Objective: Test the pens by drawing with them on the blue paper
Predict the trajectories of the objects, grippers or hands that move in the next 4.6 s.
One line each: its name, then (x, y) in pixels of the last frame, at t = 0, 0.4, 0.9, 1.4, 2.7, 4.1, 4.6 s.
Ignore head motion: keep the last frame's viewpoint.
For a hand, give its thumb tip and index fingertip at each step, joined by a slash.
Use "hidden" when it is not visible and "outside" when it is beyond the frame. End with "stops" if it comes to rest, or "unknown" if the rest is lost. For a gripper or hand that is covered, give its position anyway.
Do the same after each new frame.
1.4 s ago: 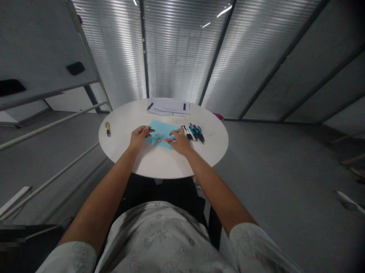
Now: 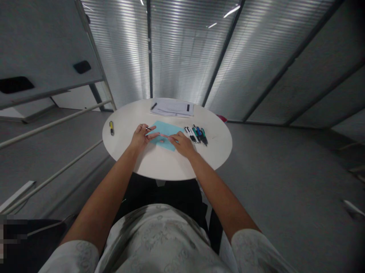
pink pen: (166, 137) (166, 136) (166, 136) (172, 129) (169, 136) stops
left hand: (147, 124)/(147, 127) (147, 124)/(148, 127) (149, 124)/(151, 127) (154, 135)/(155, 130) (157, 138)/(156, 138) (159, 135)/(160, 135) (160, 136)/(160, 135)
right hand: (169, 139)/(168, 138) (169, 138)/(169, 139) (169, 138)/(169, 140) (174, 133)/(173, 137) (170, 138)/(174, 143) stops

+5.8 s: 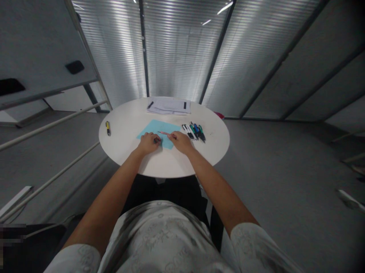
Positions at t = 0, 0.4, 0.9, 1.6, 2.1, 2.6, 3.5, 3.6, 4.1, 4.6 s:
left hand: (159, 143)/(160, 142) (156, 135)/(157, 132) (157, 134)/(156, 134) (157, 135)/(157, 134) (158, 135)/(158, 135) stops

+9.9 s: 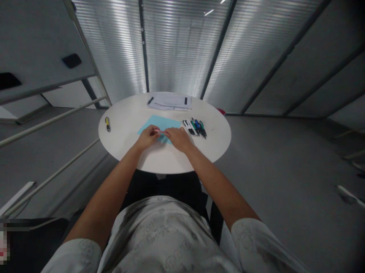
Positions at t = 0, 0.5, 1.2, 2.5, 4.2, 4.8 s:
pink pen: (163, 132) (166, 129) (178, 126) (184, 127) (187, 124) (183, 126)
right hand: (165, 134)/(165, 133) (173, 126)/(174, 126) (197, 115)/(187, 125) (176, 123)/(178, 126) (183, 125)/(184, 120) (183, 129)/(179, 126)

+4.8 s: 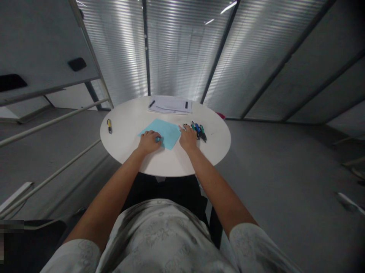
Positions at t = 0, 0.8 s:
right hand: (183, 133)/(180, 130) (179, 137)/(175, 135)

